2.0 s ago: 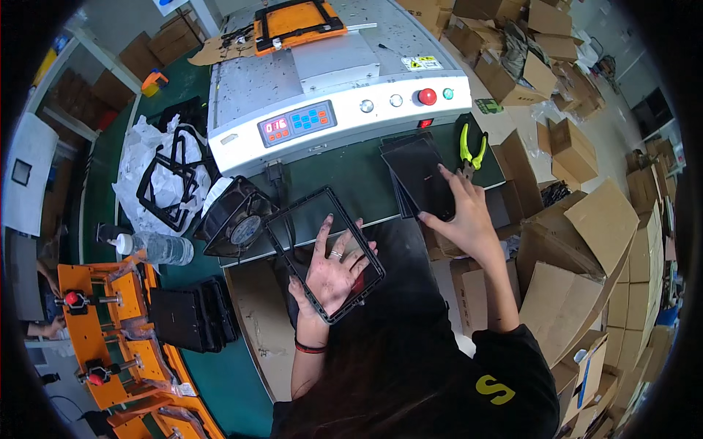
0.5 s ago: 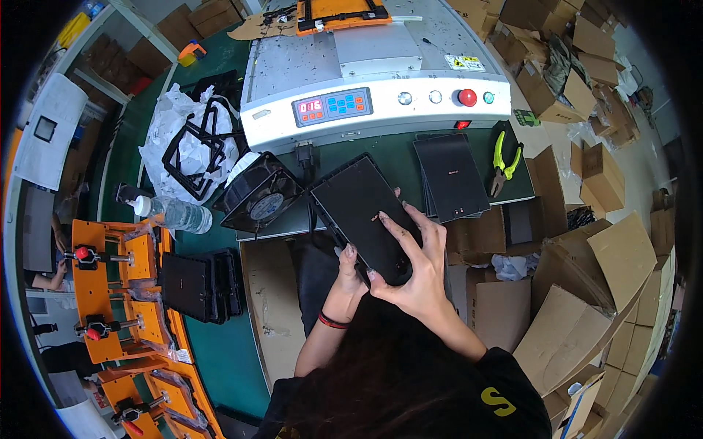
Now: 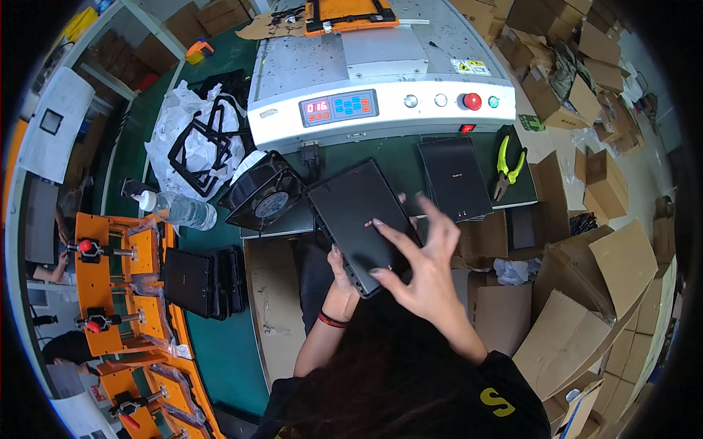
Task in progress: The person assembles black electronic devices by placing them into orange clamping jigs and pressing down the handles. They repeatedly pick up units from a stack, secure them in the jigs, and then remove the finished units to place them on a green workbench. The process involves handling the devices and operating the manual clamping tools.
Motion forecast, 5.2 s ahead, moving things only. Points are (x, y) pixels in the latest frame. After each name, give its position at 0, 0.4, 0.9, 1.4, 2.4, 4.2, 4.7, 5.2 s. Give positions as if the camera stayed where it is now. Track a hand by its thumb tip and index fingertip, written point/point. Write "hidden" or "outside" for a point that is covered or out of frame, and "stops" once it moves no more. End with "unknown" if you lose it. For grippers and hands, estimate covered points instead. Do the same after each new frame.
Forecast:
black plastic frame: (365, 226) (352, 236) (187, 349) (169, 319) (172, 313) (171, 311) (178, 327) (226, 349)
black solar panel: (365, 225) (351, 235) (187, 349) (169, 319) (172, 313) (171, 311) (178, 327) (226, 349)
left hand: (332, 249)/(382, 192) (327, 250)/(324, 230) (196, 370)/(191, 355) (113, 308)/(89, 325) (76, 340)/(73, 351) (137, 347)/(144, 330) (135, 347)/(143, 343) unknown
right hand: (378, 269)/(389, 221) (374, 224)/(364, 208) (245, 354)/(202, 347) (206, 347)/(200, 349) (175, 322)/(181, 332) (166, 310)/(175, 319) (187, 330)/(197, 337) (260, 359)/(256, 356)

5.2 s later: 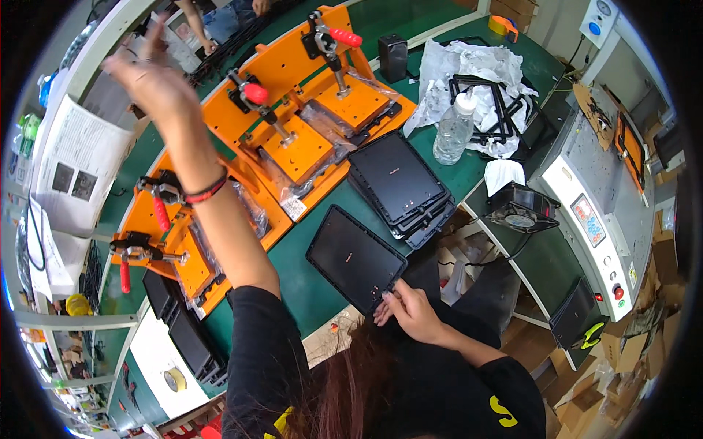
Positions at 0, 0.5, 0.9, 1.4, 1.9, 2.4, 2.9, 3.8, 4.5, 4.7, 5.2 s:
black plastic frame: (356, 259) (355, 266) (382, 269) (351, 284) (244, 376) (237, 321) (218, 329) (240, 324) (254, 312) stops
black solar panel: (356, 259) (352, 265) (382, 267) (352, 281) (253, 369) (242, 317) (226, 325) (249, 318) (254, 314) stops
left hand: (130, 44)/(174, 16) (270, 125)/(323, 106) (203, 194)/(294, 115) (204, 193)/(261, 135) (193, 400)/(183, 349) (182, 285)/(208, 285) (154, 304)/(185, 259) (200, 277)/(224, 265) (217, 340)/(225, 314) (219, 338)/(225, 314) (272, 284)/(264, 259)
right hand: (384, 296)/(377, 288) (428, 283)/(428, 266) (446, 293)/(443, 288) (418, 307)/(407, 303) (313, 340)/(293, 319) (286, 347)/(294, 340) (277, 339)/(269, 328) (285, 346)/(281, 344) (259, 316)/(264, 282) (258, 319)/(264, 284) (419, 167)/(414, 150)

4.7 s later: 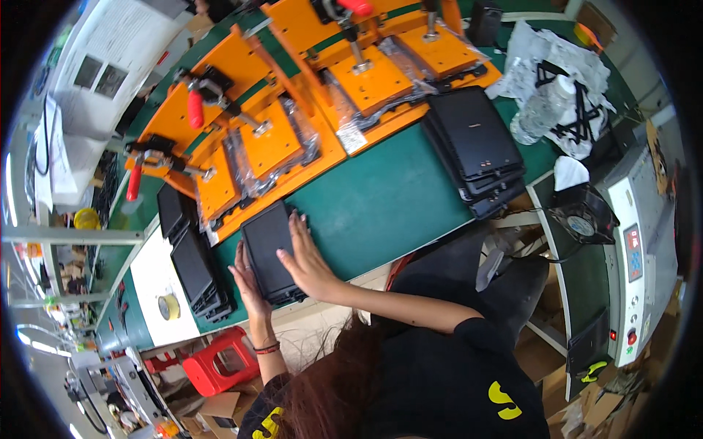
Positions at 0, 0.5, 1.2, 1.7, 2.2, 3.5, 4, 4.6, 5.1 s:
stack of black framed panels: (476, 135) (476, 135) (467, 150) (474, 157) (477, 160) (470, 160) (476, 162) (470, 157) (454, 155)
left hand: (227, 267)/(241, 242) (314, 214)/(309, 184) (431, 158)/(419, 143) (474, 88)/(449, 87) (474, 94)/(433, 112) (445, 177)/(425, 155) (453, 183)/(434, 158) (433, 162)/(424, 144) (416, 162)/(413, 145)
right hand: (278, 255)/(294, 217) (513, 131)/(507, 113) (497, 129)/(488, 120) (514, 213)/(534, 197) (498, 204)/(521, 187) (509, 161)/(494, 135) (512, 159)/(498, 141) (502, 143)/(488, 125) (491, 140)/(479, 119)

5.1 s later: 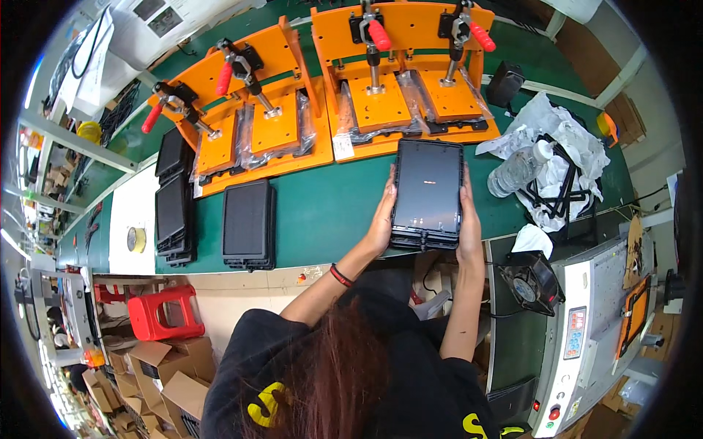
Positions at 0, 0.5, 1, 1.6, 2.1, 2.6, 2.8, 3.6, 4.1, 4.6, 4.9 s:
stack of black framed panels: (428, 191) (447, 186) (233, 176) (166, 201) stops
stack of black framed panels: hidden hidden (436, 200) (436, 200) (436, 200) (436, 200) (436, 200) (325, 211) (280, 208) (131, 201) (112, 214)
left hand: (392, 186)/(398, 171) (405, 183)/(406, 154) (177, 201)/(198, 172) (131, 209)/(155, 200) (132, 214)/(154, 204) (250, 230)/(269, 204) (380, 197)/(386, 184) (302, 213)/(300, 194) (260, 223)/(259, 193) (113, 202)/(133, 192) (100, 217)/(120, 205)
right hand: (465, 188)/(463, 168) (482, 190)/(482, 165) (260, 159)/(269, 129) (175, 185)/(187, 165) (174, 193)/(189, 173) (373, 182)/(382, 147) (485, 193)/(483, 179) (364, 206)/(375, 185) (317, 208)/(337, 175) (154, 183)/(176, 160) (131, 198)/(149, 173)

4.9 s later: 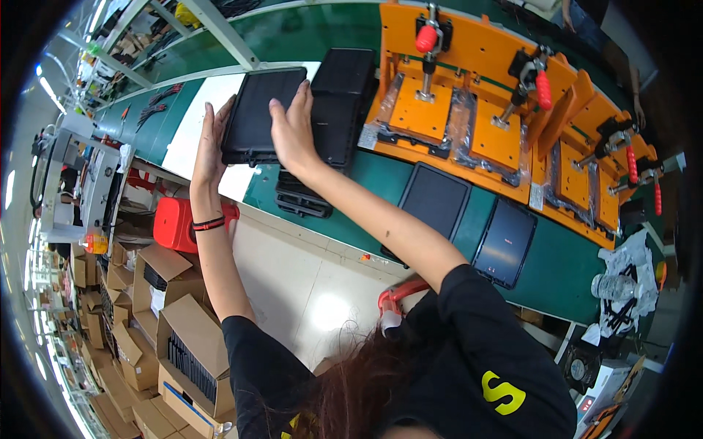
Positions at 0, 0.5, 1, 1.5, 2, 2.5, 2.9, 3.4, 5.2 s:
stack of black framed panels: (264, 115) (225, 175) (239, 178) (263, 162) (263, 162) (263, 162) (263, 162) hidden hidden
black framed panel: (505, 241) (505, 241) (505, 241) (505, 241) (505, 241) (495, 248) (239, 185) (256, 153) hidden
left hand: (206, 104)/(236, 101) (190, 173)/(216, 165) (211, 168)/(233, 164) (210, 186)/(220, 174) (465, 271)/(460, 234) (466, 280)/(449, 238) (199, 226)/(207, 202) (215, 168)/(220, 160) (617, 397)/(630, 389)
right hand: (273, 102)/(307, 84) (233, 168)/(261, 148) (246, 168)/(279, 153) (223, 226)/(241, 183) (529, 263)/(546, 253) (501, 290)/(531, 266) (247, 225)/(262, 182) (236, 178)/(258, 149) (311, 424)/(304, 428)

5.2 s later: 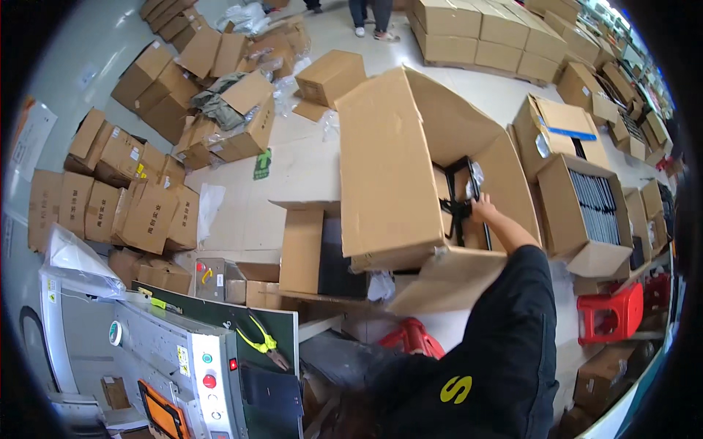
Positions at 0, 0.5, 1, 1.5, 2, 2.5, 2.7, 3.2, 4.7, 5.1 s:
black plastic frame: (163, 410) (160, 400) (156, 398) outside outside outside outside outside outside outside
black plastic frame: (470, 203) (478, 190) (503, 161) (220, 304) (142, 424) (161, 428) (158, 423) (161, 423) (161, 423) hidden
black solar panel: (270, 402) (270, 402) (270, 402) (270, 402) (270, 402) (270, 402) (270, 402) (270, 402) (271, 384) (268, 401)
left hand: (164, 409)/(152, 413) (152, 429)/(150, 426) (151, 420)/(147, 404) outside outside outside outside outside outside outside
right hand: (483, 204)/(487, 193) (481, 198)/(480, 195) (514, 155)/(516, 157) (245, 266)/(219, 237) (135, 398)/(126, 390) (182, 414)/(175, 411) (179, 411)/(172, 406) (224, 351)/(204, 341) (306, 394)/(275, 366) (302, 408)/(270, 387)

